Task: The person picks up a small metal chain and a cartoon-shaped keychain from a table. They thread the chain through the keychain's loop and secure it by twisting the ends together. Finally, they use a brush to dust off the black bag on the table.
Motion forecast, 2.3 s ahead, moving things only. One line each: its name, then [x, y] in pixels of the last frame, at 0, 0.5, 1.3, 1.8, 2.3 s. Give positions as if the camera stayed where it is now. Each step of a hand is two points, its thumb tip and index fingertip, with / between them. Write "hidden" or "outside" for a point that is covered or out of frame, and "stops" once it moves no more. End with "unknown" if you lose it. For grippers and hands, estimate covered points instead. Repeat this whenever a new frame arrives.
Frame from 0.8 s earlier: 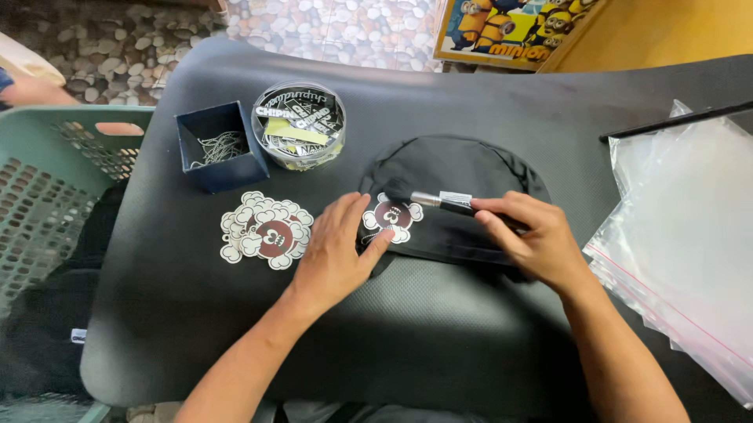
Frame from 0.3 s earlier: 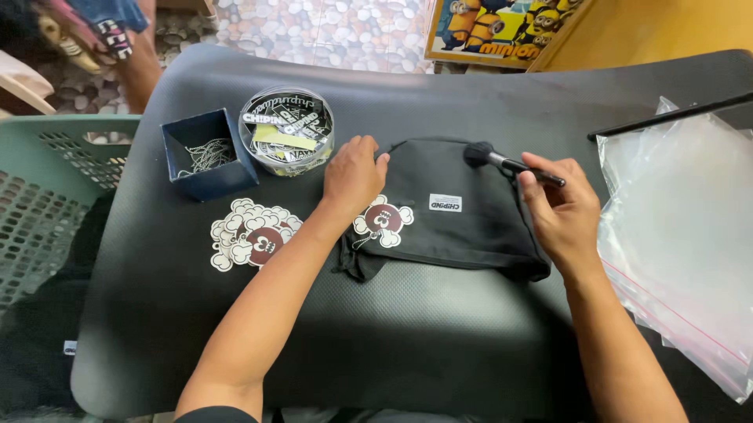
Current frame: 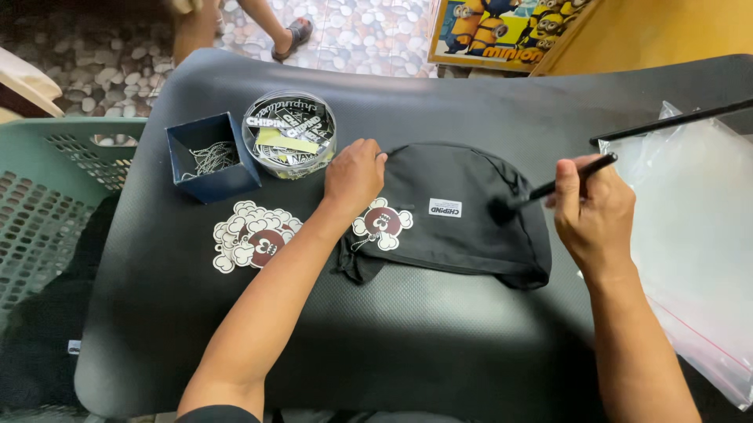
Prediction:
black makeup brush: [551, 188] [536, 195] [523, 220] [512, 212] [528, 172]
left hand: [384, 157]/[373, 163] [445, 261]/[433, 231] [417, 247]/[422, 247] [427, 236]/[423, 238] [436, 237]/[430, 243]
right hand: [566, 164]/[566, 174] [553, 175]/[552, 189] [539, 197]/[532, 212] [529, 199]/[519, 198] [525, 180]/[525, 168]

